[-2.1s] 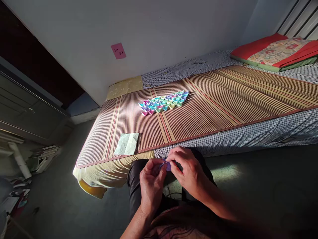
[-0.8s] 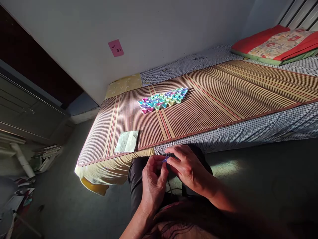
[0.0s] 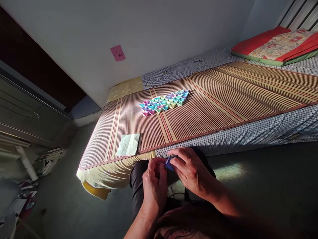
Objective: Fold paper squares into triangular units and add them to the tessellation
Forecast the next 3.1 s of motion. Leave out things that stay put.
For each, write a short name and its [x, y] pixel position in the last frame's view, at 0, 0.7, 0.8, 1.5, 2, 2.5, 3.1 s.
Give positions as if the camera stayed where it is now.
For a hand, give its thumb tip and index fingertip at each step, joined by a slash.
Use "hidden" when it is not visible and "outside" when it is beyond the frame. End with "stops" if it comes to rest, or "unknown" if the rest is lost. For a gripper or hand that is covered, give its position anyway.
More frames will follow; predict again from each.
purple folded paper unit: [168, 165] [168, 166] [168, 166] [173, 171] [170, 173] [171, 175] [169, 171]
left hand: [165, 163]/[167, 163] [167, 162]/[170, 161] [166, 162]/[169, 161] [173, 165]/[174, 165] [160, 157]/[175, 161] [167, 162]/[175, 162] [162, 162]/[173, 159]
right hand: [175, 163]/[170, 167] [174, 164]/[171, 168] [173, 165]/[170, 168] [179, 167]/[178, 171] [174, 166]/[173, 173] [170, 167]/[171, 173] [179, 160]/[176, 162]

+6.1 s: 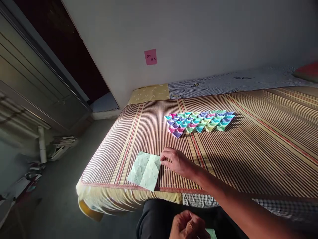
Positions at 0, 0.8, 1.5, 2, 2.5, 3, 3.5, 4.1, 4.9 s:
light green paper square: [145, 170] [145, 165] [143, 165] [144, 165] [147, 167] [170, 185] outside outside outside
left hand: [189, 211]/[195, 221] [154, 170]/[150, 163] [147, 163]/[147, 163] [146, 159]/[146, 162] [144, 156]/[145, 159] [157, 176]/[161, 175] [192, 233]/[190, 228] outside/[189, 237] outside/[182, 218]
right hand: [164, 159]/[163, 162] [172, 173]/[172, 176] [172, 173]/[173, 177] [171, 172]/[171, 176] [172, 172]/[172, 177] [204, 167]/[185, 181] [242, 237]/outside outside outside

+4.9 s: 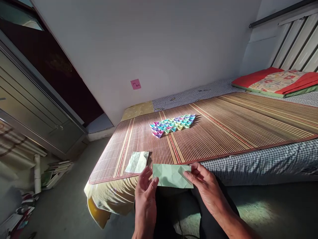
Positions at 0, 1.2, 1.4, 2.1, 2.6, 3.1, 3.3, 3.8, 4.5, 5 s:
light green paper square: [172, 176] [173, 175] [173, 174] [172, 176] [172, 172] [173, 173] [174, 173] [183, 186] [182, 182] [178, 180]
left hand: [159, 178]/[153, 168] [170, 179]/[167, 184] [170, 178]/[168, 184] [173, 181]/[173, 183] [176, 180]/[176, 183] [177, 180]/[176, 182] [178, 182]/[177, 181] [179, 187]/[178, 190] [183, 186]/[186, 190] [177, 183]/[175, 185]
right hand: [184, 171]/[187, 172] [184, 177]/[185, 178] [185, 178]/[187, 181] [194, 184]/[182, 177] [187, 180]/[191, 188] [186, 175]/[186, 182] [185, 177]/[186, 184] [186, 184]/[185, 189] [184, 181]/[188, 190] [185, 187]/[191, 193]

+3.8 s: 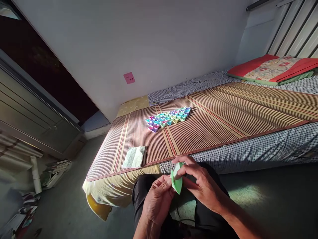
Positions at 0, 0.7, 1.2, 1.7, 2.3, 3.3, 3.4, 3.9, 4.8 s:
light green paper square: [176, 178] [175, 175] [172, 173] [180, 185] [179, 179] [173, 179] [173, 180] [177, 181] [171, 181]
left hand: [172, 179]/[171, 182] [176, 178]/[180, 182] [171, 175]/[169, 178] [177, 180]/[178, 184] [173, 175]/[174, 178] [171, 177]/[171, 172] [171, 180]/[169, 168] [170, 179]/[164, 166] [156, 171]/[170, 174]
right hand: [179, 176]/[178, 181] [177, 173]/[181, 181] [178, 179]/[184, 185] [174, 174]/[181, 177] [183, 179]/[183, 182] [179, 167]/[178, 171] [177, 169]/[182, 176] [175, 170]/[181, 176] [182, 177]/[176, 172]

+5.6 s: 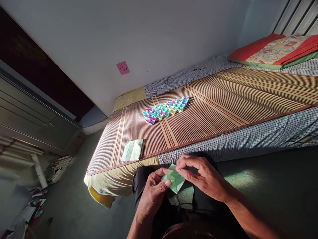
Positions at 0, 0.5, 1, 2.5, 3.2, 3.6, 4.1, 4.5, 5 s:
light green paper square: [174, 179] [174, 181] [173, 179] [175, 182] [175, 181] [174, 181] [175, 182] [178, 184] [176, 181]
left hand: [171, 181]/[175, 176] [173, 174]/[174, 179] [178, 176]/[174, 183] [177, 178]/[170, 185] [177, 178]/[168, 181] [180, 181]/[173, 184] [181, 180]/[174, 187] [181, 179]/[178, 185] [176, 176]/[179, 174]
right hand: [178, 167]/[182, 177] [178, 170]/[182, 176] [177, 172]/[179, 175] [178, 172]/[183, 180] [179, 172]/[184, 180] [177, 172]/[182, 179] [174, 168]/[182, 177] [174, 172]/[181, 178] [179, 164]/[190, 174]

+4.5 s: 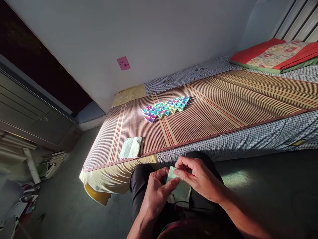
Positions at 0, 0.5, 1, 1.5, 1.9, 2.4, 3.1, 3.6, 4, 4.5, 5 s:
light green paper square: [178, 183] [176, 180] [176, 181] [176, 181] [178, 183] [177, 186] [177, 188] [174, 187] [170, 184] [167, 182] [172, 181]
left hand: [181, 178]/[177, 183] [176, 174]/[179, 173] [179, 177]/[176, 178] [179, 179]/[176, 182] [178, 179]/[173, 186] [179, 181]/[177, 186] [181, 182]/[174, 188] [177, 180]/[174, 181] [171, 177]/[170, 179] [167, 173]/[169, 177] [172, 175]/[170, 177]
right hand: [174, 171]/[181, 176] [179, 162]/[190, 173] [172, 172]/[180, 178] [173, 176]/[174, 173] [174, 175]/[170, 176] [173, 177]/[173, 180] [173, 174]/[178, 180] [171, 176]/[170, 172] [164, 177]/[174, 178] [168, 173]/[178, 180] [169, 167]/[180, 177]

